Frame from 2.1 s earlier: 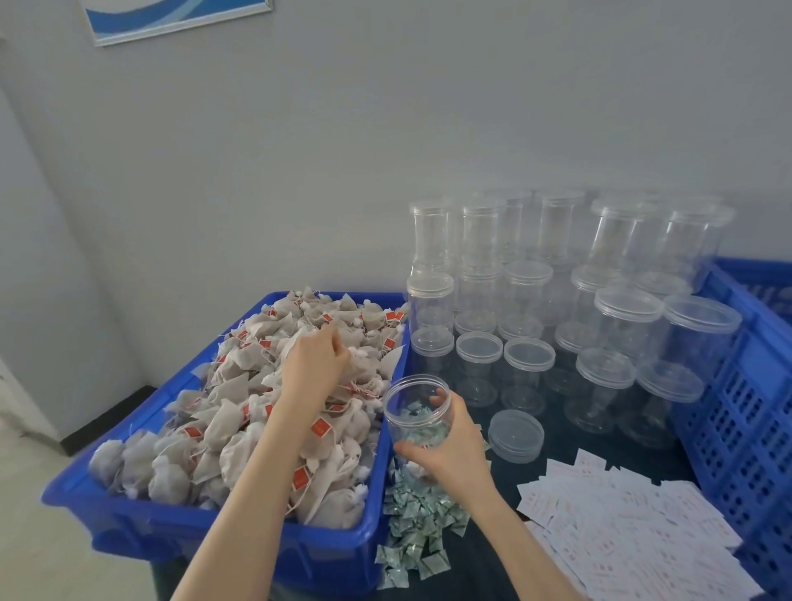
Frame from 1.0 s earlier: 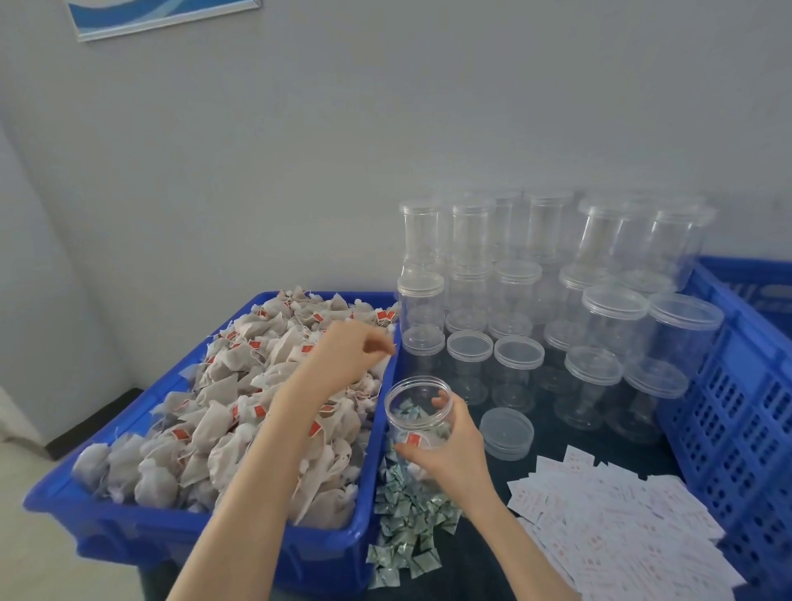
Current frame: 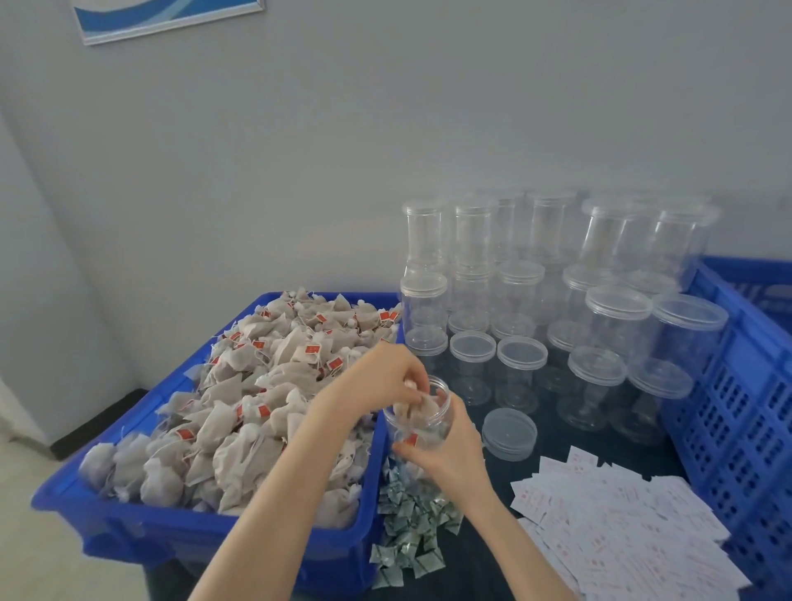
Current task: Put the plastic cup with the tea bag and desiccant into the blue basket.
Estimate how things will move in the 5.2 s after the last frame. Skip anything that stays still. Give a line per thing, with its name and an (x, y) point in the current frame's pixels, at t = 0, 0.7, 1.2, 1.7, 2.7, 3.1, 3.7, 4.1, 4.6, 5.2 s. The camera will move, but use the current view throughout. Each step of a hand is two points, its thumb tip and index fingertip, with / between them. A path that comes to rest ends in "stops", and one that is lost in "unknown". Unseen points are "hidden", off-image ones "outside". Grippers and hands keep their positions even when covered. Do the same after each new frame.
clear plastic cup: (420, 421) (419, 424) (414, 420) (414, 416) (428, 411) (428, 413) (458, 414) (510, 421) (558, 441) (560, 457)
white tea bag with red tag: (418, 408) (420, 444) (417, 441) hidden hidden hidden hidden hidden hidden hidden
white tea bag with red tag: hidden (308, 447) (313, 428) (409, 394) (431, 426) (431, 428) hidden hidden hidden hidden
white tea bag with red tag: hidden hidden hidden hidden (326, 332) (331, 322) (462, 409) (515, 422) (563, 440) (564, 455)
left hand: (424, 395)/(429, 393) (322, 432)/(335, 418) (302, 376)/(318, 374) (410, 365)/(428, 367) (317, 352)/(324, 351) (318, 310)/(329, 310) (465, 384)/(479, 389) (510, 408)/(522, 410) (479, 396)/(487, 394) (431, 444)/(440, 440)
right hand: (391, 452)/(422, 393) (394, 458)/(428, 396) (388, 457)/(420, 397) (386, 446)/(415, 384) (399, 444)/(435, 386) (400, 447)/(433, 386) (423, 435)/(459, 381) (471, 441)/(516, 386) (523, 456)/(569, 411) (522, 473)/(569, 431)

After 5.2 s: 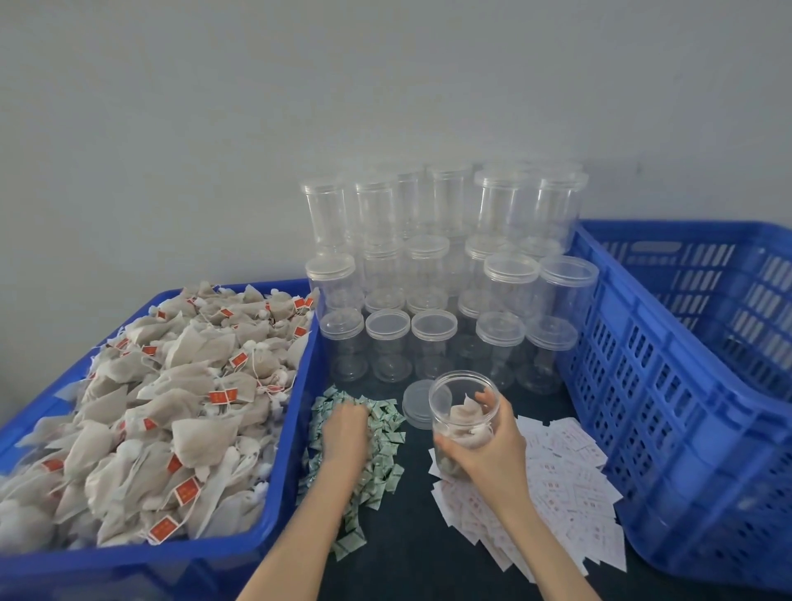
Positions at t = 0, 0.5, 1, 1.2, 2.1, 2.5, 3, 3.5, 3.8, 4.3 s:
clear plastic cup: (463, 419) (452, 419) (446, 427) (462, 429) (561, 414) (567, 412) (556, 409) (526, 409) (523, 389) (506, 358)
white tea bag with red tag: (467, 416) (456, 416) (450, 423) (469, 422) (557, 413) (563, 412) (553, 410) (521, 419) (518, 404) (497, 374)
small white printed packet: hidden hidden hidden hidden hidden (490, 439) (485, 374) (519, 406) (516, 389) (495, 346)
left hand: (350, 426)/(360, 421) (339, 415)/(350, 410) (437, 377)/(428, 357) (457, 421)/(469, 433) (510, 460)/(499, 442) (491, 440)/(495, 442) (472, 366)/(473, 364) (509, 386)/(515, 389) (523, 395)/(507, 337) (501, 363)/(478, 303)
right hand: (430, 440)/(470, 393) (423, 443)/(461, 393) (419, 449)/(449, 399) (427, 453)/(455, 394) (518, 431)/(564, 396) (522, 431)/(571, 393) (512, 428)/(562, 387) (482, 436)/(523, 385) (479, 414)/(522, 366) (469, 350)/(504, 294)

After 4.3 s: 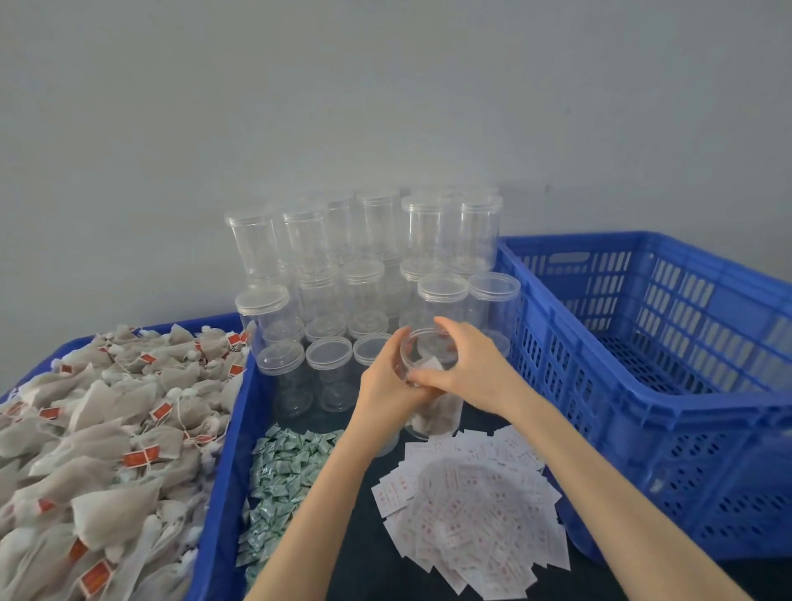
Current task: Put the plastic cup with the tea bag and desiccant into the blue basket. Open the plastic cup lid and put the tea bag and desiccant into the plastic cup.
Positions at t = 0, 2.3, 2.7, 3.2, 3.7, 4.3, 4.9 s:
clear plastic cup: (432, 383) hidden (583, 418) stops
clear plastic cup: (271, 322) (271, 322) (271, 322) (258, 318) (356, 348) (393, 416) (392, 399)
translucent round lid: (262, 299) (262, 299) (262, 299) (249, 294) (344, 301) (375, 367) (386, 359)
left hand: (436, 384)/(410, 326) (302, 319)/(256, 297) (292, 317)/(221, 298) (280, 317)/(219, 302) (367, 339)/(316, 302) (388, 396)/(383, 340) (423, 362)/(376, 329)
right hand: (403, 375)/(434, 315) (570, 319)/(562, 295) (364, 367)/(361, 351) (332, 374)/(328, 350) (336, 385)/(365, 320) (381, 444)/(376, 374) (377, 407)/(393, 375)

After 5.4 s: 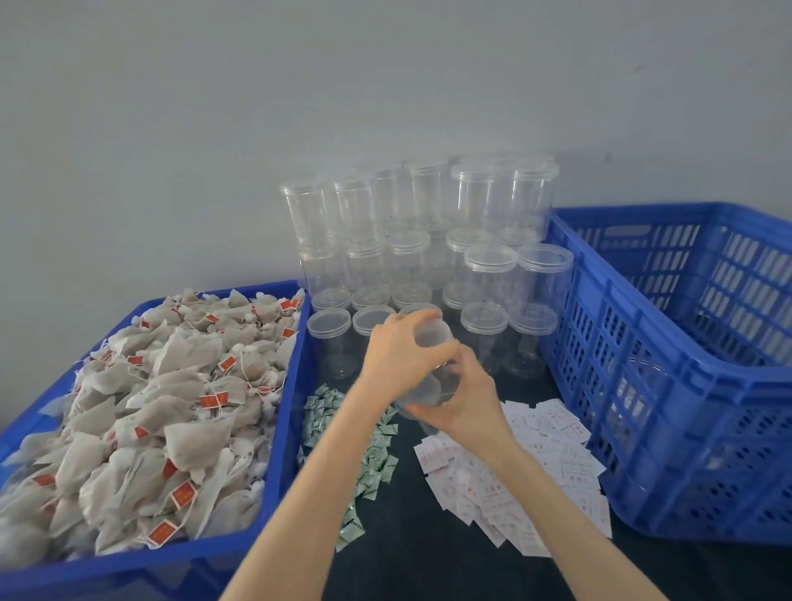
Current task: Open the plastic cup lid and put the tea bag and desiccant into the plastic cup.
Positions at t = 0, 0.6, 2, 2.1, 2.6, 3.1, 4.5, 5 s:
clear plastic cup: (432, 377) (429, 382) (481, 388) (475, 387) (453, 386) (362, 383) (305, 398) (304, 394)
translucent round lid: (427, 333) (421, 345) (423, 381) (421, 381) (411, 381) stops
left hand: (456, 339)/(440, 305) (451, 349)/(427, 322) (444, 391)/(415, 370) (440, 392)/(415, 371) (422, 393)/(409, 369) (253, 348)/(247, 332) (175, 346)/(198, 327) (208, 346)/(195, 351)
right hand: (399, 407)/(433, 349) (411, 417)/(441, 359) (453, 412)/(495, 368) (449, 413)/(488, 365) (427, 414)/(465, 367) (335, 425)/(370, 364) (278, 443)/(318, 372) (280, 438)/(317, 369)

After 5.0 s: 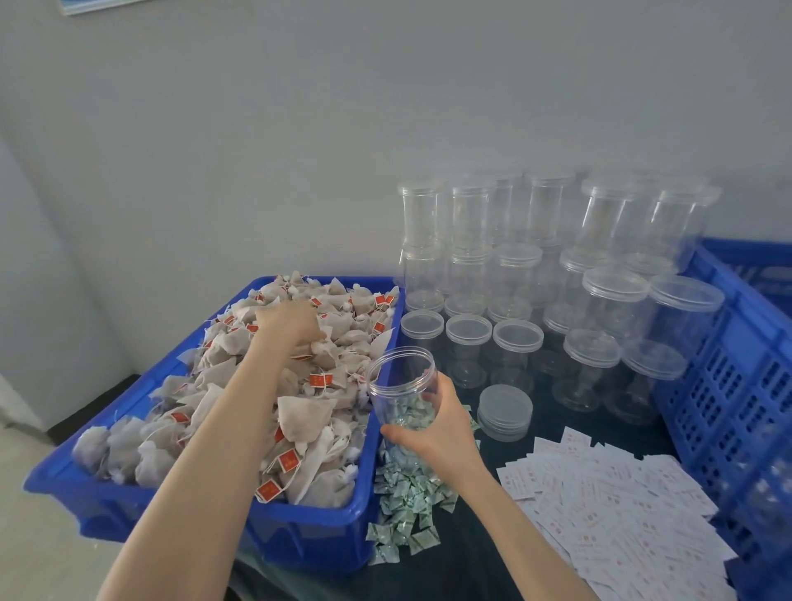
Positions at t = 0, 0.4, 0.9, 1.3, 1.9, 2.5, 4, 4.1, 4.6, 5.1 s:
clear plastic cup: (403, 392) (398, 387) (403, 384) (422, 380) (426, 388) (421, 390) (425, 394) (423, 393) (410, 387) (428, 386)
white tea bag with red tag: (304, 321) (303, 288) (343, 226) (422, 388) (428, 422) (426, 425) (430, 423) (427, 422) hidden hidden
white tea bag with red tag: hidden hidden hidden hidden hidden (348, 304) (428, 409) (426, 408) (412, 406) (429, 406)
white tea bag with red tag: hidden hidden hidden hidden hidden hidden (291, 320) (295, 318) (352, 257) (430, 269)
left hand: (319, 328)/(306, 330) (281, 275)/(288, 276) (318, 215)/(327, 208) (429, 365)/(440, 372) (335, 342)/(340, 334) (346, 304)/(349, 294) (284, 328)/(282, 325) (282, 321)/(277, 320) (335, 248)/(336, 258) (415, 259)/(426, 247)
right hand: (378, 429)/(417, 369) (372, 423)/(412, 365) (376, 419)/(417, 363) (393, 415)/(437, 361) (396, 426)/(443, 368) (396, 429)/(437, 370) (398, 437)/(441, 376) (395, 435)/(438, 374) (384, 427)/(423, 371) (400, 422)/(439, 370)

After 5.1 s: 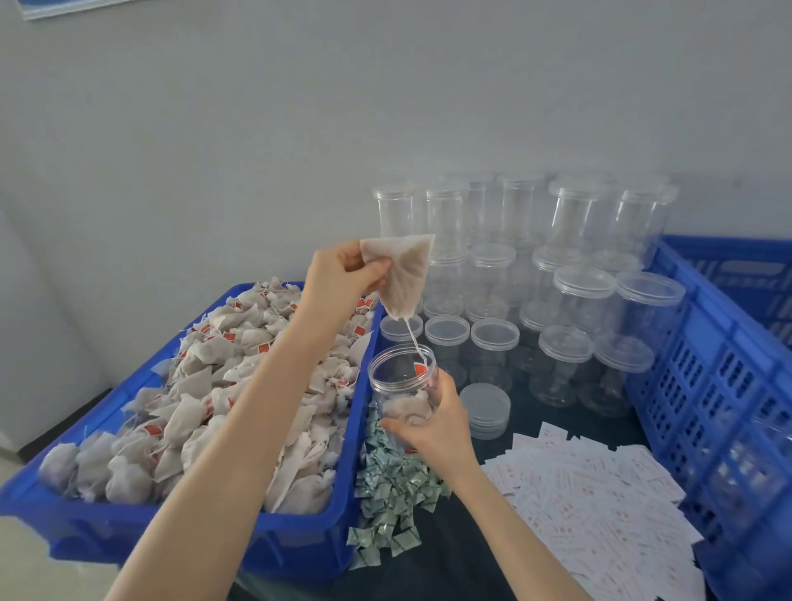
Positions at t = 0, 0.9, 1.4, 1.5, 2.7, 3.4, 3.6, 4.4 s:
clear plastic cup: (405, 388) (410, 384) (408, 389) (407, 389) (411, 390) (414, 394) (423, 393) (453, 404)
white tea bag with red tag: (400, 271) (417, 401) (416, 406) (416, 407) hidden hidden hidden hidden
white tea bag with red tag: hidden (344, 309) (333, 308) (344, 292) (419, 397) (421, 401) (430, 402) hidden
white tea bag with red tag: hidden hidden hidden hidden hidden (357, 285) (406, 320) (456, 395)
left hand: (386, 262)/(395, 250) (341, 315)/(347, 307) (316, 309)/(321, 296) (335, 291)/(337, 276) (286, 337)/(289, 328) (342, 271)/(351, 267) (397, 306)/(409, 301) (459, 377)/(462, 384)
right hand: (377, 425)/(416, 371) (382, 424)/(421, 368) (380, 429)/(419, 374) (379, 429)/(419, 375) (382, 431)/(424, 377) (380, 432)/(424, 379) (388, 427)/(432, 382) (415, 433)/(457, 385)

